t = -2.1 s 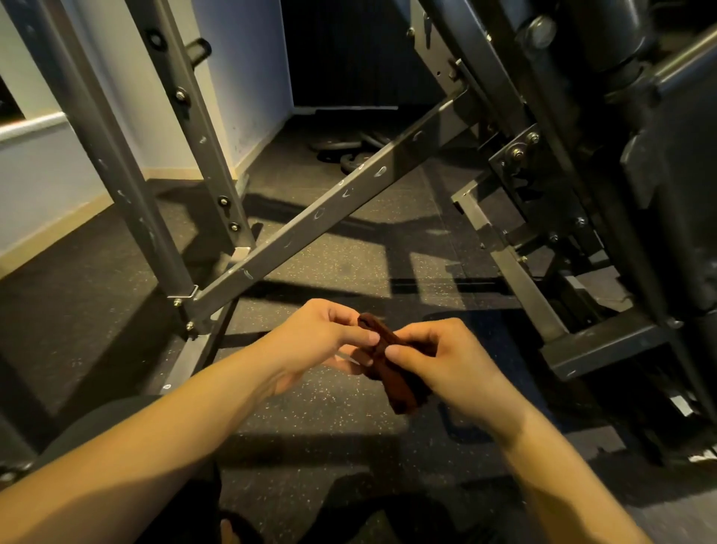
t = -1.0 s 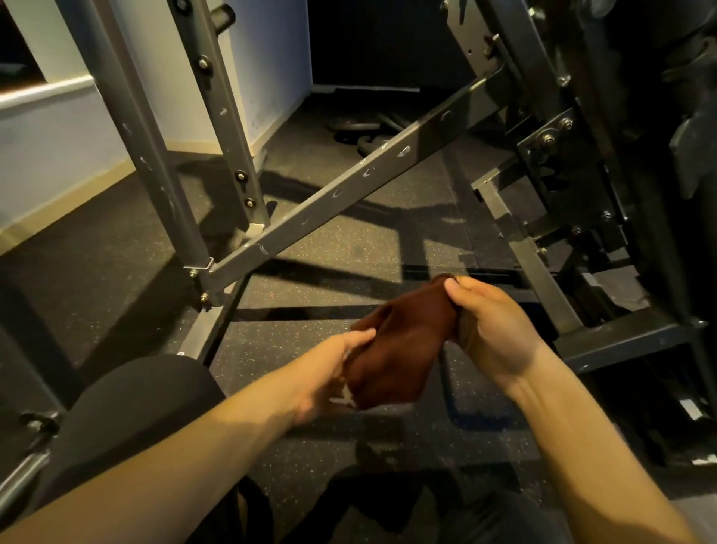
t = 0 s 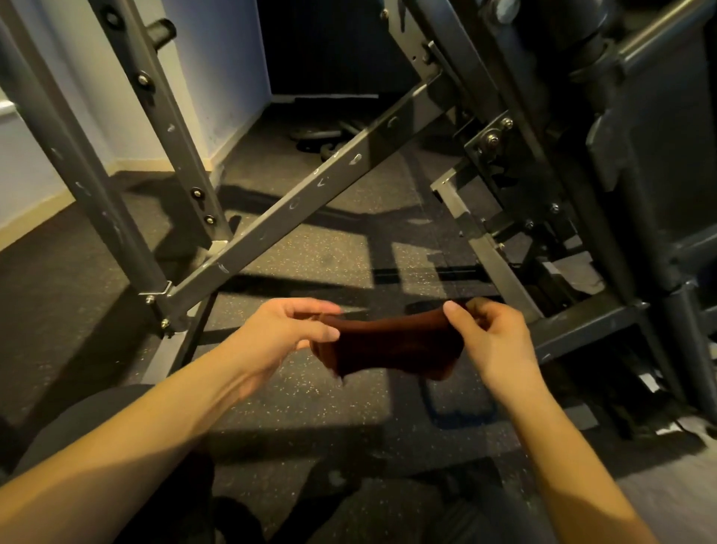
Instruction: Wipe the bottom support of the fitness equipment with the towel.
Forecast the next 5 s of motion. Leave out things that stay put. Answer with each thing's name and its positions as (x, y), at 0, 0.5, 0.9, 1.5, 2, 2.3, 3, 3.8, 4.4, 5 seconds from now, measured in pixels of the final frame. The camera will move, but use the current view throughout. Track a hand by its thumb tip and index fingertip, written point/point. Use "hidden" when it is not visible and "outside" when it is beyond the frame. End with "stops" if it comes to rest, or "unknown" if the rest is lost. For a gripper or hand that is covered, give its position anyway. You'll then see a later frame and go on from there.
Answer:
dark red towel: (390, 343) (383, 360) (394, 373) (424, 371) (483, 377) (525, 391) (555, 380) (561, 367) (543, 372) (547, 369)
left hand: (334, 339)/(343, 312) (354, 316)/(358, 323) (384, 328)/(378, 335) (421, 356)/(421, 339) (480, 359)/(473, 356) (502, 377)/(514, 354) (540, 370)/(536, 343) (527, 352)/(545, 312) stops
right hand: (444, 303)/(446, 326) (422, 342)/(434, 320) (419, 337)/(420, 362) (458, 357)/(442, 345) (508, 378)/(494, 359) (545, 403)/(532, 372) (556, 386)/(558, 377) (561, 357)/(571, 354) (546, 366)/(552, 364) (550, 361)/(554, 355)

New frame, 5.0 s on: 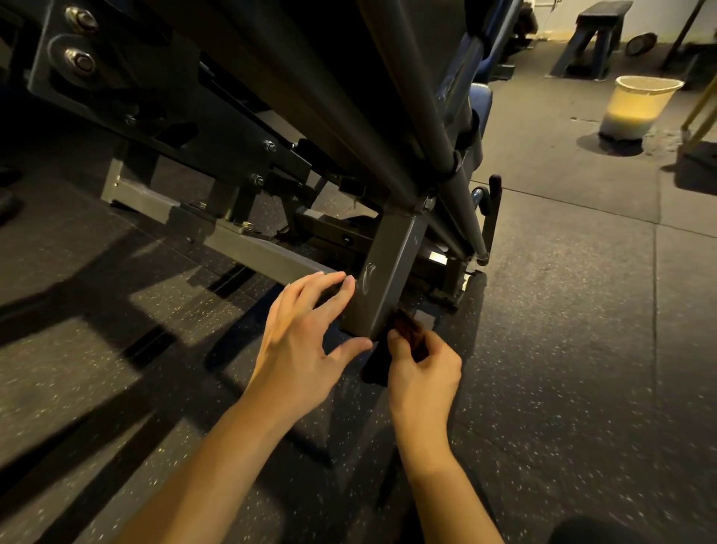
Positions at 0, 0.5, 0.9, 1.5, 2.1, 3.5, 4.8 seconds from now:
dark red towel: (399, 339) (399, 342) (418, 287) (444, 233) (346, 293) (341, 321) (385, 344)
left hand: (368, 339)/(352, 275) (364, 338)/(351, 274) (364, 338)/(352, 272) (365, 336)/(352, 272) (354, 340)/(311, 269) (345, 340)/(313, 276) (332, 352)/(311, 302)
right hand: (394, 325)/(394, 318) (395, 329)/(398, 317) (408, 295)/(408, 283) (431, 244)/(431, 218) (357, 308)/(368, 283) (349, 330)/(359, 309) (385, 347)/(381, 322)

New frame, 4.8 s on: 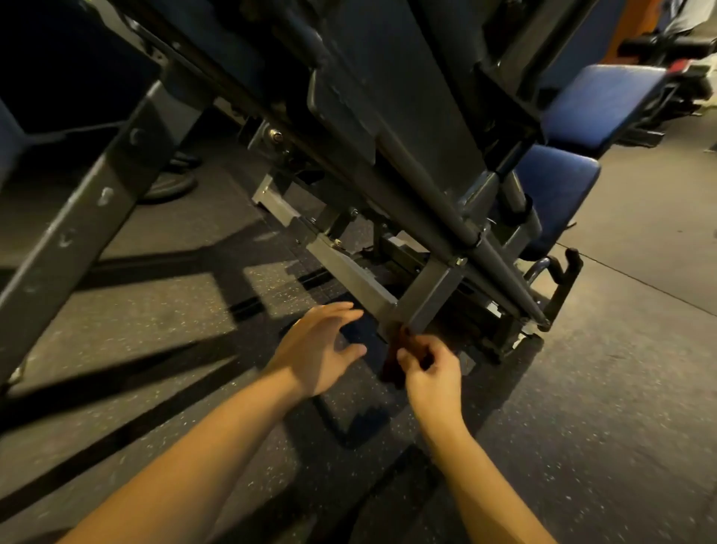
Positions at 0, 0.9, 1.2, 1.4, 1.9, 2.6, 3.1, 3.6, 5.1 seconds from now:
dark red towel: (401, 350) (166, 277) (165, 144) (151, 163) (148, 144) (115, 198) (156, 162) (171, 122) (144, 169)
left hand: (362, 341)/(360, 305) (96, 280)/(83, 272) (61, 221)/(56, 213) (67, 225)/(69, 215) (65, 224)/(74, 219) (69, 225)/(71, 211) (70, 226)/(72, 211) (72, 227)/(74, 212) (67, 225)/(67, 213)
right hand: (400, 352)/(403, 334) (170, 257)/(165, 250) (154, 131)/(160, 121) (138, 163)/(144, 146) (136, 142)/(137, 122) (108, 195)/(105, 176) (149, 160)/(146, 143) (162, 110)/(163, 98) (134, 166)/(137, 152)

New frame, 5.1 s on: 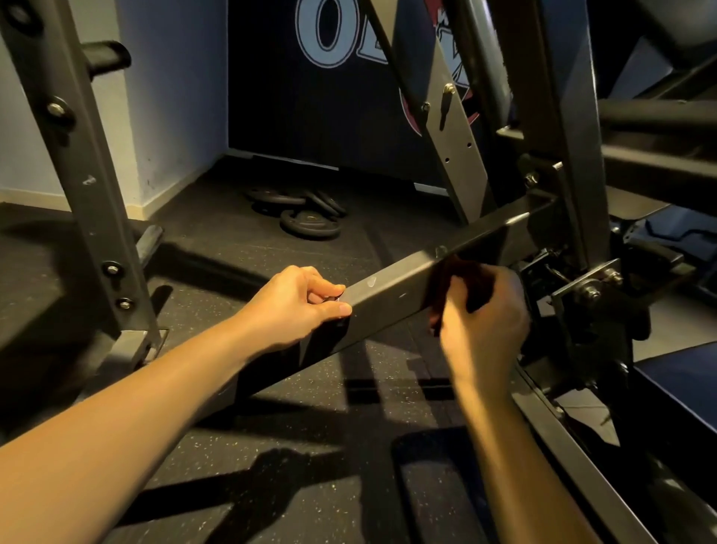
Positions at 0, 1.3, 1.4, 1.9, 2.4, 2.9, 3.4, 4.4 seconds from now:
dark red towel: (462, 286) (321, 352) (417, 308) (359, 337) (286, 377) (225, 408) (189, 429) (196, 417)
left hand: (349, 304)/(344, 285) (250, 356)/(260, 323) (240, 363)/(248, 333) (219, 372)/(227, 340) (192, 385)/(199, 358) (171, 398)/(175, 373) (156, 404)/(166, 378) (200, 407)/(188, 405)
right hand: (454, 280)/(463, 267) (323, 345)/(324, 331) (416, 302)/(423, 288) (354, 331)/(363, 318) (290, 371)/(297, 360) (231, 407)/(234, 397) (188, 442)/(189, 434) (258, 368)/(249, 322)

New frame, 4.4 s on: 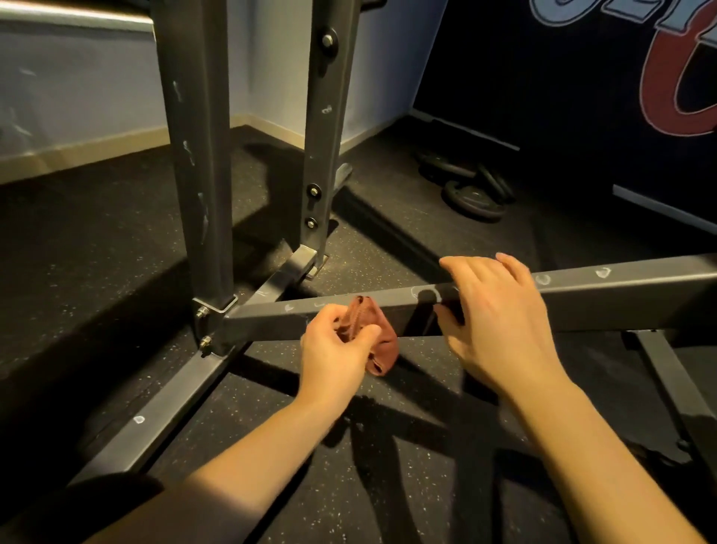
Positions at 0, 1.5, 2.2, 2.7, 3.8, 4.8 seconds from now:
dark red towel: (370, 332) (314, 335) (262, 334) (283, 329) (493, 333) (280, 299)
left hand: (375, 325)/(367, 319) (316, 328)/(316, 328) (258, 328)/(250, 332) (289, 328)/(282, 321) (503, 339)/(491, 321) (262, 319)/(277, 297)
right hand: (438, 313)/(443, 268) (392, 304)/(406, 266) (389, 304)/(405, 272) (391, 305)/(406, 276) (596, 332)/(588, 281) (421, 301)/(439, 278)

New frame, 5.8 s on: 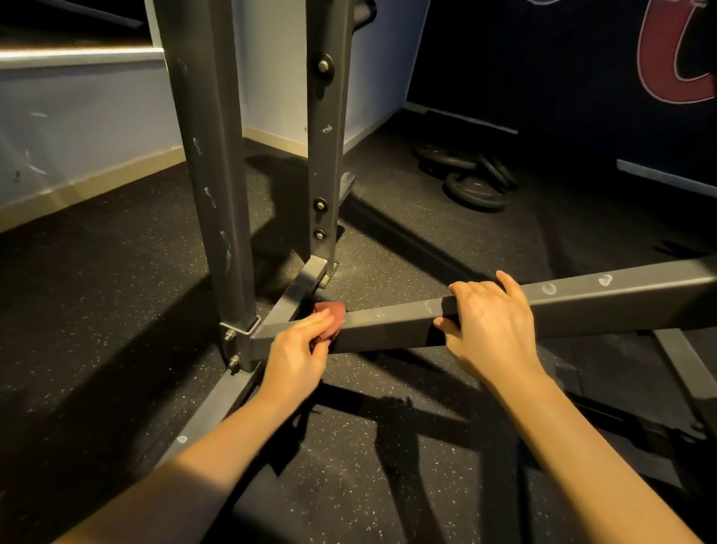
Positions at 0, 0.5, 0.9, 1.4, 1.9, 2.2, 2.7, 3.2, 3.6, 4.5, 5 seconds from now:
dark red towel: (328, 319) (298, 321) (308, 321) (312, 317) (346, 308) (351, 307) (369, 305) (389, 301) (482, 286) (589, 277) (595, 278)
left hand: (321, 344)/(330, 316) (286, 340)/(298, 316) (297, 345)/(308, 319) (304, 333)/(314, 312) (340, 326)/(352, 302) (347, 328)/(354, 302) (363, 331)/(374, 298) (380, 328)/(389, 294) (469, 323)/(488, 280) (554, 322)/(594, 274) (553, 324)/(603, 276)
right hand: (436, 314)/(450, 292) (435, 313)/(450, 289) (433, 313)/(448, 298) (430, 314)/(447, 300) (435, 315)/(449, 301) (439, 315)/(455, 291) (536, 301)/(558, 265) (535, 297)/(556, 268) (658, 336)/outside (636, 315)/outside (633, 315)/outside

